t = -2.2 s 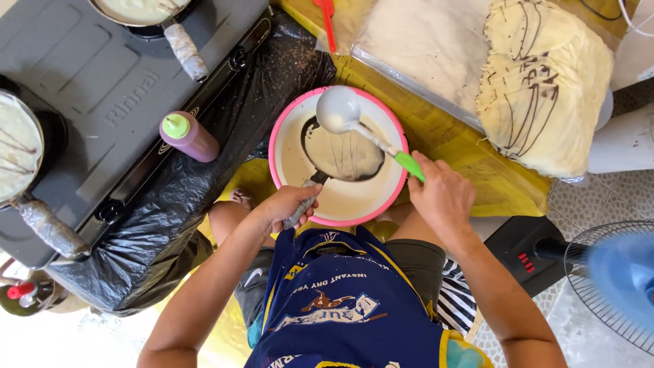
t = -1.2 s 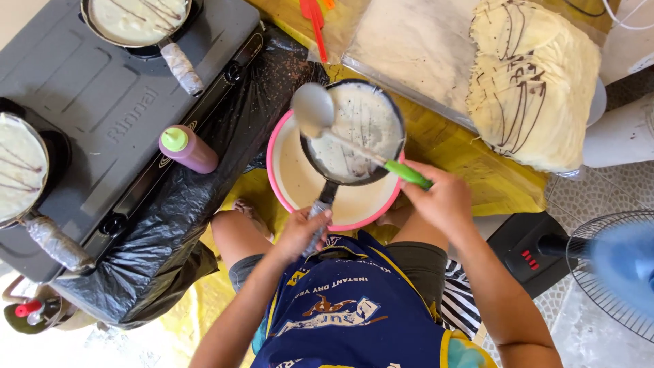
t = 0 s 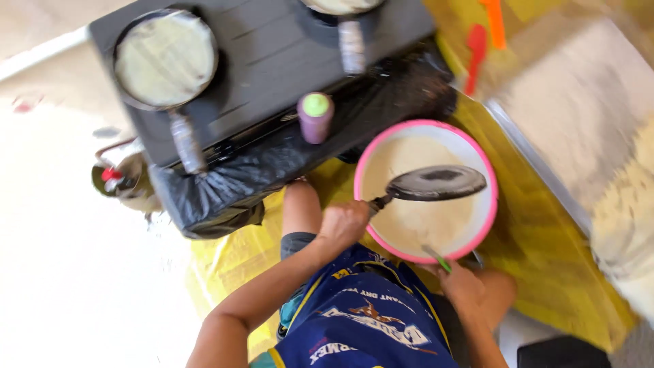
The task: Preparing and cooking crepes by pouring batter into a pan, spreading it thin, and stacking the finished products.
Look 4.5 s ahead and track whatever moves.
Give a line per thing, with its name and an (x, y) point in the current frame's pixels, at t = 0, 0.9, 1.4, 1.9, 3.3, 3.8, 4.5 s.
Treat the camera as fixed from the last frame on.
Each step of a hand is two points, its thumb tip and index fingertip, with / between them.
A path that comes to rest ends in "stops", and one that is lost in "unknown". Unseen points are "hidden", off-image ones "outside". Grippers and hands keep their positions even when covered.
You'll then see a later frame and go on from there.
small black frying pan with wrapped handle: (436, 183) (334, 64) (172, 62) hidden (174, 72) stops
small black frying pan with wrapped handle: (166, 59) (168, 1) (452, 122) outside (202, 160) (407, 200) (393, 163)
metal ladle with green handle: (435, 257) (441, 265) (445, 270) stops
purple squeeze bottle with green cap: (315, 118) (315, 118) (315, 118) hidden (313, 124) (452, 242) (487, 205)
left hand: (353, 213)/(357, 217) (301, 162)/(305, 179) (182, 122)/(209, 135) (271, 209)/(297, 226) (255, 257)/(251, 254) (373, 263)/(361, 275) (362, 248)/(355, 256)
right hand: (441, 268)/(444, 260) (217, 95)/(205, 102) (500, 239)/(467, 211) outside (292, 139)/(325, 102) (430, 242)/(446, 216) (460, 196)/(497, 176)

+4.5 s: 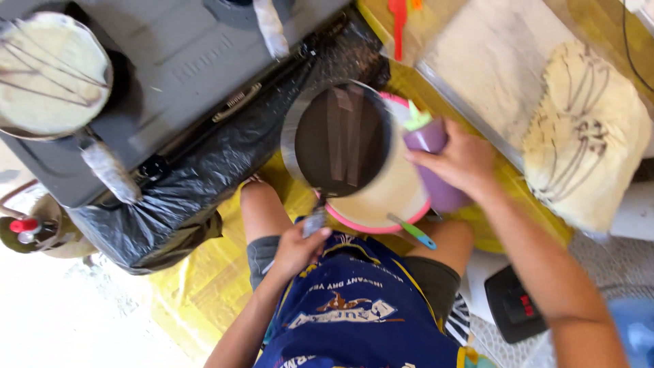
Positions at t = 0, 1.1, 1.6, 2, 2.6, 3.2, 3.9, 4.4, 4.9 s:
small black frying pan with wrapped handle: (339, 138) (343, 116) (355, 135) (377, 149) (361, 132) (390, 157) (405, 157) (418, 153) (420, 146)
metal ladle with green handle: (410, 229) (417, 201) (448, 201) (434, 186) (443, 150) (425, 160) (447, 173) (447, 166) (464, 193)
purple squeeze bottle with green cap: (433, 158) (262, 111) stops
left hand: (327, 230)/(322, 240) (322, 213)/(306, 227) (328, 201)/(310, 217) (347, 198)/(339, 215) (337, 203)/(344, 220) (359, 188)/(353, 208) (370, 227)/(367, 237) (376, 234)/(371, 240) (375, 229)/(370, 238)
right hand: (408, 156)/(437, 129) (433, 210)/(431, 215) (484, 231)/(484, 221) (467, 228)/(473, 207) (478, 198)/(478, 178) (451, 208)/(459, 189) (486, 228)/(489, 206) (485, 222)/(492, 203) (522, 249)/(521, 232)

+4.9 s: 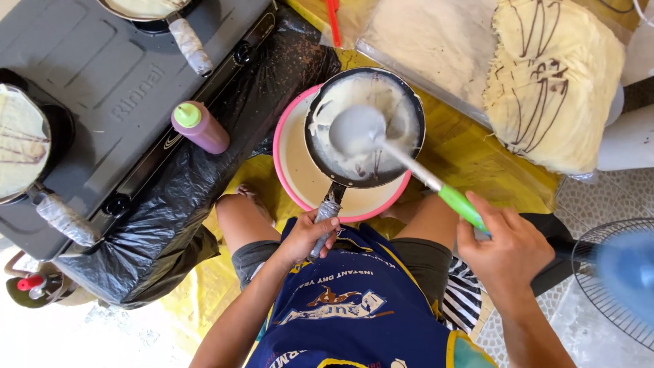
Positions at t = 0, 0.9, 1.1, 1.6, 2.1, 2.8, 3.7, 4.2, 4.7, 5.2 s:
small black frying pan with wrapped handle: (15, 143) (15, 143) (15, 143) (15, 143) (15, 143) (15, 143) (349, 80) (568, 17) (562, 21) (258, 81)
small black frying pan with wrapped handle: (365, 128) (372, 142) (367, 143) (313, 143) (307, 96) outside (9, 138) (10, 142) (10, 146) (11, 150)
metal ladle with green handle: (411, 166) (383, 126) (378, 139) (395, 175) (383, 202) hidden (394, 219) stops
left hand: (337, 220)/(335, 229) (336, 228)/(337, 241) (332, 225)/(334, 238) (285, 216)/(264, 219) (297, 209)/(292, 209) (116, 341)/(131, 340) (38, 202)/(75, 211) unknown
right hand: (477, 210)/(472, 193) (438, 175)/(433, 158) (430, 179)/(424, 164) (423, 202)/(428, 189) (398, 219)/(393, 208) (185, 227)/(188, 211) (410, 178)/(382, 158) (566, 117)/(596, 81) (585, 93)/(602, 56) (353, 156)/(335, 178)

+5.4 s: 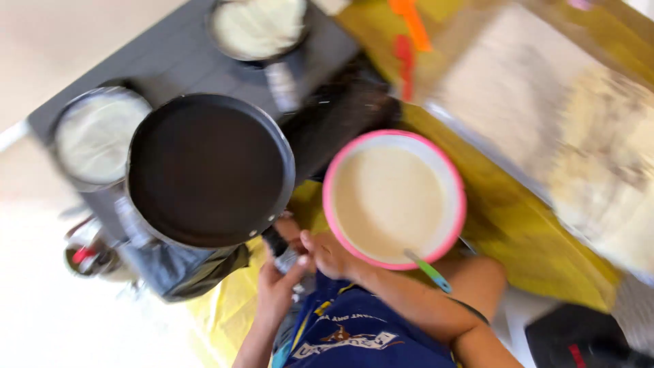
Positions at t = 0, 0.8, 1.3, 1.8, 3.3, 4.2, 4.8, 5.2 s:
small black frying pan with wrapped handle: (209, 171) (344, 198) (403, 209) (277, 168) (373, 178) (365, 164) (398, 202) (409, 202)
metal ladle with green handle: (427, 270) (427, 270) (427, 270) (427, 270) (461, 232) (437, 196) (432, 203) (456, 206)
purple squeeze bottle with green cap: (291, 166) (385, 221) (455, 252) (379, 169) (266, 157) stops
left hand: (306, 260)/(302, 251) (331, 276)/(323, 287) (373, 279)/(364, 288) (294, 265)/(293, 276) (343, 233)/(324, 243) (347, 240)/(355, 254) (368, 230)/(361, 249) (366, 255)/(358, 268)
right hand: (303, 236)/(302, 266) (385, 238)/(384, 203) (445, 278)/(455, 236) (363, 186)/(386, 151) (503, 265)/(502, 247) (485, 244)/(479, 224) (466, 253)/(473, 231) (480, 256)/(489, 236)

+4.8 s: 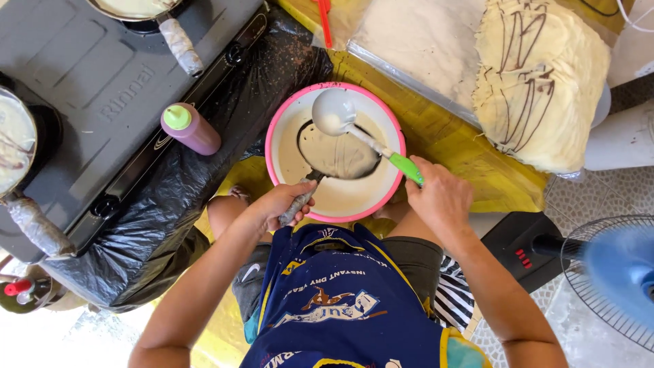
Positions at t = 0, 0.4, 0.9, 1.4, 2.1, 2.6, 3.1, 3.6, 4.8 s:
small black frying pan with wrapped handle: (339, 149) (350, 147) (329, 146) (317, 138) (337, 156) (316, 155) outside outside outside
small black frying pan with wrapped handle: (133, 5) (133, 5) (133, 5) (133, 5) (133, 5) (133, 5) outside (431, 56) (322, 17)
metal ladle with green handle: (369, 140) (393, 138) (403, 137) (383, 184) (371, 203) (390, 210) stops
left hand: (314, 182)/(312, 203) (317, 207)/(313, 223) (301, 209)/(293, 222) (284, 205)/(259, 217) (281, 206)/(275, 211) (306, 209)/(301, 226) (205, 38)/(222, 59) (163, 18)/(186, 28) (373, 167)/(353, 131)
right hand: (408, 182)/(412, 159) (422, 182)/(428, 162) (429, 178)/(436, 162) (402, 209)/(408, 198) (382, 215)/(384, 208) (216, 62)/(223, 65) outside (465, 149)/(438, 140) (382, 138)/(375, 145)

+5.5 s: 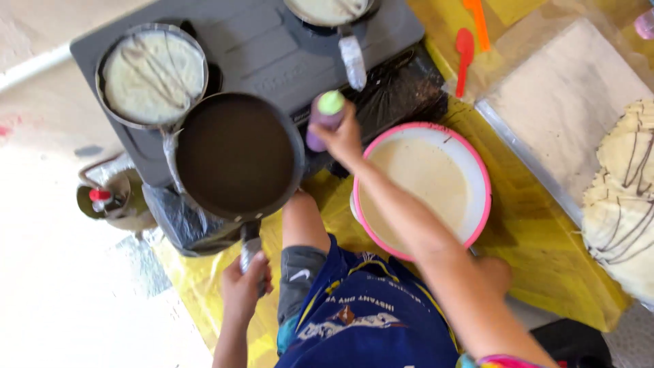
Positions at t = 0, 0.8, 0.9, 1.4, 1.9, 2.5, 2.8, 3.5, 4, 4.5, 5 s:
small black frying pan with wrapped handle: (238, 156) (458, 210) (458, 210) (306, 127) (300, 140) (419, 173) (418, 169) (415, 158) (422, 124) (440, 189) (460, 188)
metal ladle with green handle: (457, 264) (457, 264) (457, 264) (457, 264) (471, 246) (488, 223) (506, 233) (514, 187) (508, 198) (480, 202) (543, 199)
purple squeeze bottle with green cap: (325, 122) (498, 266) (522, 233) (433, 146) (379, 136) (320, 124) stops
left hand: (264, 254)/(266, 266) (409, 263)/(397, 273) (412, 262)/(399, 273) (314, 238)/(311, 255) (308, 247)/(305, 261) (372, 221)/(346, 228) (376, 211)/(349, 219) (375, 201)/(369, 222) (392, 210)/(392, 221) (401, 205)/(387, 222) (399, 242)/(391, 251)
right hand: (311, 127)/(336, 100) (467, 265)/(491, 240) (494, 243)/(527, 234) (410, 154)/(432, 133) (350, 171)/(360, 145) (505, 241)/(505, 241) (548, 275)/(540, 255) (547, 242)/(546, 219) (559, 263)/(550, 236) (502, 254)/(509, 232) (556, 263)/(572, 242)

